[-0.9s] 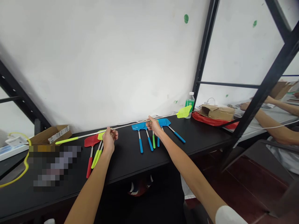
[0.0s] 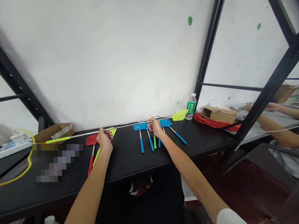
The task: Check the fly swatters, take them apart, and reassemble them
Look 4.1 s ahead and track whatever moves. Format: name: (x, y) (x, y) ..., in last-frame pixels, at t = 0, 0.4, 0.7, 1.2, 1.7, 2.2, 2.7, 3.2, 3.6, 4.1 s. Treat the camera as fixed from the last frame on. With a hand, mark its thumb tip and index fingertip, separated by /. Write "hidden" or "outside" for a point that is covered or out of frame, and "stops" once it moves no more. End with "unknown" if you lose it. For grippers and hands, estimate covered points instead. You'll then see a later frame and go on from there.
neon yellow telescopic fly swatter: (121, 126) (121, 128) (120, 129) (118, 128) (120, 128) (123, 129) (123, 129) (127, 129) (135, 127) (138, 126)
left hand: (103, 128)/(106, 132) (99, 130)/(102, 134) (98, 131)/(100, 135) (104, 127)/(106, 133) (106, 127)/(108, 133) (100, 129)/(103, 135) (107, 127)/(108, 135) (120, 127)/(122, 136) (103, 127)/(108, 135) (117, 128)/(119, 136)
right hand: (151, 116)/(148, 121) (164, 113)/(157, 116) (170, 115)/(164, 114) (166, 114)/(157, 115) (158, 113)/(154, 113) (170, 113)/(161, 112) (166, 114)/(157, 114) (157, 115)/(149, 117) (166, 114)/(159, 115) (157, 116)/(148, 119)

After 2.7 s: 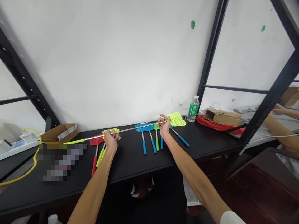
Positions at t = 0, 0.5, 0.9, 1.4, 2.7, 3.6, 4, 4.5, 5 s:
neon yellow telescopic fly swatter: (126, 130) (131, 130) (138, 128) (139, 128) (152, 126) (134, 126) (137, 133) (137, 137) (135, 139)
left hand: (110, 128)/(112, 136) (123, 127)/(125, 137) (107, 128)/(112, 136) (121, 129)/(123, 137) (138, 134)/(140, 141) (132, 136)/(134, 132) (134, 137)/(136, 138) (136, 139)/(136, 144) (135, 140)/(137, 141)
right hand: (169, 115)/(160, 116) (160, 116)/(152, 119) (169, 116)/(161, 116) (160, 117)/(151, 120) (157, 116)/(149, 122) (151, 123)/(151, 119) (150, 124)/(148, 122) (149, 125)/(147, 125) (149, 125)/(147, 125)

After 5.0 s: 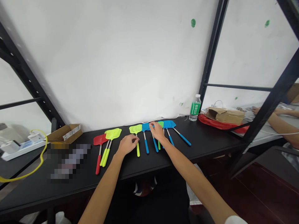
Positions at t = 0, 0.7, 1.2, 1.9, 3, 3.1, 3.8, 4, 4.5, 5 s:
neon yellow telescopic fly swatter: (110, 145) (110, 145) (112, 147) (116, 138) (142, 131) (143, 131) (143, 129) (145, 128) (148, 125) (150, 126)
left hand: (137, 140)/(139, 140) (126, 137)/(127, 135) (126, 139)/(126, 138) (118, 137)/(118, 134) (140, 136)/(139, 133) (140, 136)/(139, 134) (138, 134)/(138, 135) (138, 133)/(138, 134) (131, 133)/(131, 134) (136, 135)/(135, 133)
right hand: (151, 125)/(149, 125) (150, 125)/(149, 125) (150, 125)/(148, 125) (150, 125)/(148, 126) (144, 126)/(144, 128) (144, 126)/(144, 127) (144, 125)/(146, 128) (146, 123)/(147, 126) (157, 118)/(155, 122) (146, 123)/(145, 130)

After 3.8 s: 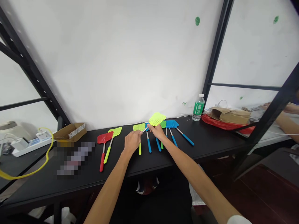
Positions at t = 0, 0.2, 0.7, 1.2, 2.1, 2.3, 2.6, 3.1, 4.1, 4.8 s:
neon yellow telescopic fly swatter: (147, 128) (148, 128) (151, 124) (153, 125) (151, 124) (152, 124) (160, 122) (161, 122) (154, 123) (147, 126)
left hand: (141, 133)/(141, 134) (141, 132)/(141, 133) (134, 132)/(135, 133) (139, 134)/(138, 132) (128, 131)/(128, 132) (127, 131)/(127, 131) (134, 132)/(134, 131) (134, 132)/(133, 131) (124, 128)/(128, 132) (123, 128)/(123, 133)
right hand: (147, 124)/(149, 128) (149, 122)/(150, 126) (160, 117)/(158, 121) (149, 122)/(148, 129) (161, 118)/(164, 124) (164, 117)/(166, 124) (155, 119)/(156, 127) (155, 121)/(156, 128) (156, 119)/(155, 126) (151, 123)/(149, 127)

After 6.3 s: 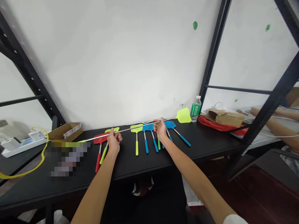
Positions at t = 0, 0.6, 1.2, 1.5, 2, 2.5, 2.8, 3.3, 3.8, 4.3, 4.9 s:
neon yellow telescopic fly swatter: (132, 128) (130, 131) (128, 130) (123, 130) (121, 130) (118, 130) (121, 130) (124, 131) (134, 129) (135, 128) (139, 127)
left hand: (114, 127)/(114, 136) (107, 130)/(109, 136) (117, 128)/(116, 136) (108, 131)/(109, 136) (112, 130)/(111, 136) (116, 127)/(118, 135) (121, 126)/(123, 135) (126, 127)/(126, 136) (100, 132)/(107, 136) (104, 131)/(108, 136) (121, 127)/(124, 137)
right hand: (162, 117)/(154, 121) (175, 118)/(167, 118) (166, 118)/(157, 121) (165, 116)/(158, 118) (166, 116)/(161, 123) (160, 118)/(156, 126) (156, 119)/(152, 128) (157, 117)/(155, 119) (172, 117)/(166, 121) (169, 118)/(167, 122) (161, 118)/(154, 120)

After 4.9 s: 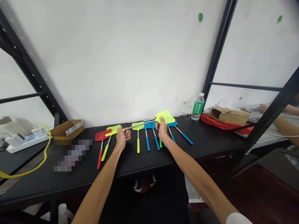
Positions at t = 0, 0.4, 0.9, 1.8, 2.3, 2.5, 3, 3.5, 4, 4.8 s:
neon yellow telescopic fly swatter: (140, 124) (143, 124) (149, 125) (147, 123) (140, 127) (141, 128) (127, 134) stops
neon yellow telescopic fly swatter: (109, 142) (109, 142) (109, 142) (109, 142) (109, 142) (109, 142) (109, 142) (109, 142) (111, 143) (139, 127)
left hand: (122, 124)/(126, 134) (115, 125)/(118, 131) (126, 129)/(124, 137) (135, 128)/(135, 136) (142, 135)/(141, 138) (141, 134)/(140, 137) (130, 136)/(131, 132) (125, 134)/(126, 133) (119, 139)/(122, 135) (139, 132)/(143, 127)
right hand: (162, 115)/(156, 118) (167, 114)/(159, 117) (171, 114)/(164, 117) (157, 116)/(149, 121) (147, 121)/(145, 125) (152, 118)/(152, 123) (152, 120)/(149, 123) (151, 121)/(148, 124) (151, 121)/(148, 124) (143, 126)/(142, 125)

